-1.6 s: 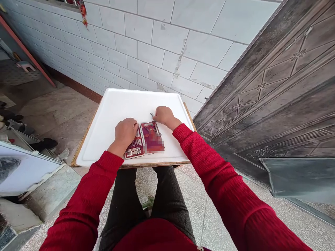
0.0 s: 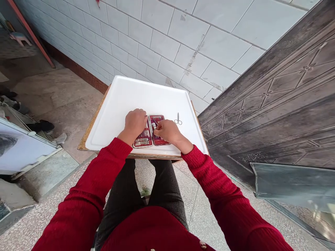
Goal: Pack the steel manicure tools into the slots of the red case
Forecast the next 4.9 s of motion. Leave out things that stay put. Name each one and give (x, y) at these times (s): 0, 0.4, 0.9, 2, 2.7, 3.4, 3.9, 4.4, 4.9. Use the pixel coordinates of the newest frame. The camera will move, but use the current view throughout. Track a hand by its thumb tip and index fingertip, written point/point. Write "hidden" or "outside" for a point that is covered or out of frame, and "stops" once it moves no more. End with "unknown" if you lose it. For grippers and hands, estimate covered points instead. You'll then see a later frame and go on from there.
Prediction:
red manicure case: (151, 132) (152, 131) (153, 130) (154, 130) (153, 131) (153, 131) (152, 131) (155, 131) (169, 128)
white plastic tray: (147, 113) (147, 113) (147, 113) (147, 113) (147, 113) (147, 113) (147, 113) (147, 113) (158, 116)
small steel scissors: (178, 120) (178, 120) (181, 118) (182, 116) (172, 141) (167, 136) (165, 135) (176, 131) (176, 131)
left hand: (146, 117)/(145, 119) (146, 116)/(145, 118) (146, 115)/(145, 118) (145, 114)/(144, 116) (145, 115)/(145, 118) (146, 115)/(145, 118) (145, 115)/(145, 117) (139, 112)/(140, 114) (135, 143)/(131, 137)
right hand: (156, 132)/(157, 135) (172, 123)/(172, 126) (182, 122)/(181, 123) (181, 124)/(179, 123) (170, 146)/(174, 149) (163, 143)/(168, 146) (160, 138)/(165, 143) (166, 125)/(169, 131) (168, 128)/(169, 130)

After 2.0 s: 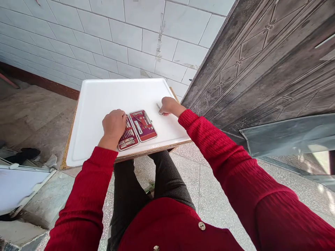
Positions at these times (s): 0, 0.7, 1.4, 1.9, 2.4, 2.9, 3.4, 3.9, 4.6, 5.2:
red manicure case: (135, 130) (134, 131) (134, 131) (134, 131) (135, 130) (145, 124) (145, 124) (145, 124) (145, 124) (142, 119)
white plastic tray: (126, 115) (126, 115) (126, 115) (126, 115) (126, 115) (134, 114) (138, 112) (139, 113) (136, 115) (136, 116)
small steel scissors: (160, 108) (150, 137) (146, 133) (145, 132) (154, 125) stops
left hand: (124, 116)/(125, 118) (124, 116)/(126, 119) (125, 116)/(126, 119) (125, 116)/(126, 118) (117, 116)/(119, 116) (119, 148)/(116, 142) (122, 147)/(117, 139) (119, 155)/(121, 147) (120, 161)/(121, 155) (115, 109)/(117, 108)
right hand: (164, 115)/(162, 115) (156, 141)/(160, 142) (150, 139)/(154, 141) (146, 135)/(151, 139) (149, 121)/(153, 125) (151, 123)/(152, 125) (151, 118)/(153, 119) (152, 115)/(153, 117) (153, 113)/(154, 115) (155, 111)/(156, 113)

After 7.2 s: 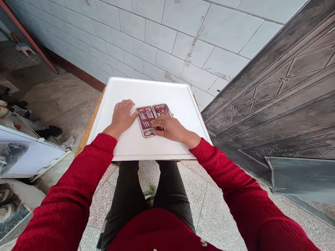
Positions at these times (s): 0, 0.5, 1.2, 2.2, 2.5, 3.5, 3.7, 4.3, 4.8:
large steel nail clipper: (150, 132) (151, 131) (141, 136) (132, 136) stops
right hand: (154, 132)/(151, 129) (155, 130)/(156, 129) (147, 136)/(147, 135) (141, 114)/(145, 113) (142, 117)/(142, 115) (141, 114)/(142, 117) stops

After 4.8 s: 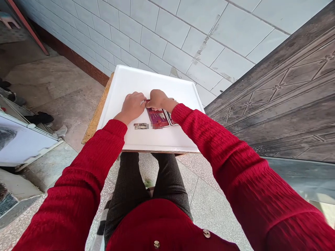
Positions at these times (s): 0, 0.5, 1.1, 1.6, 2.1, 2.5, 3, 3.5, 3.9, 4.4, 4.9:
slim steel manicure tool: hidden hidden (151, 106) (152, 96) (140, 117) (141, 120) stops
slim steel manicure tool: hidden hidden hidden hidden hidden hidden (150, 109) (149, 108) (149, 106) (150, 103) (152, 98)
left hand: (144, 103)/(147, 103) (144, 103)/(148, 103) (144, 102)/(147, 103) (141, 103)/(147, 103) (130, 89)/(134, 87) (134, 90)/(137, 90) (141, 100)/(144, 100) (141, 100)/(144, 101) (141, 101)/(145, 102) (140, 102)/(149, 100) (139, 102)/(149, 100)
right hand: (150, 106)/(151, 109) (150, 106)/(151, 109) (148, 103)/(150, 104) (150, 91)/(153, 92) (138, 115)/(138, 116) (143, 106)/(146, 110) (150, 107)/(150, 110) (151, 109)/(148, 108) (148, 102)/(149, 104) (148, 102)/(149, 103) (151, 95)/(150, 99)

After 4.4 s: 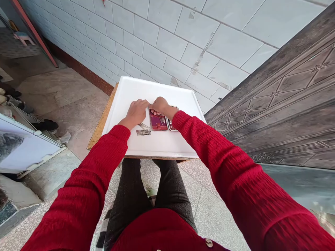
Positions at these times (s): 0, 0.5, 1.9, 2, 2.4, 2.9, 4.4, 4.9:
slim steel manicure tool: (152, 110) (153, 105) (144, 125) (144, 125) (144, 125) (144, 125) hidden hidden
slim steel manicure tool: hidden hidden (161, 116) (161, 117) (160, 116) (158, 112) (146, 124) (146, 124)
right hand: (150, 109)/(151, 111) (153, 103)/(153, 106) (161, 116)/(162, 119) (161, 117)/(162, 119) (163, 117)/(160, 117) (157, 109)/(157, 112) (161, 117)/(160, 117) (159, 116)/(158, 116)

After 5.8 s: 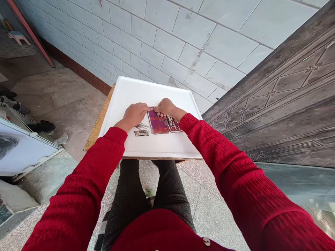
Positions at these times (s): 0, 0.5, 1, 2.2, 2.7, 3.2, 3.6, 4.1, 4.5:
slim steel manicure tool: (158, 113) (158, 113) (146, 107) (142, 124) (142, 124) (142, 124) (142, 124) hidden hidden
slim steel manicure tool: hidden hidden hidden (161, 115) (159, 111) (158, 111) (150, 108) (136, 120) (139, 120)
left hand: (145, 111)/(150, 113) (145, 111)/(150, 112) (135, 101)/(139, 93) (147, 111)/(150, 114) (147, 110)/(151, 114) (146, 111)/(150, 114) (134, 99)/(136, 89) (134, 95)/(136, 93) (139, 100)/(141, 101)
right hand: (155, 113)/(157, 113) (156, 115)/(157, 115) (147, 109)/(148, 111) (159, 114)/(159, 114) (157, 111)/(158, 114) (156, 111)/(158, 113) (149, 107)/(149, 110) (138, 119)/(138, 121) (177, 101)/(176, 103)

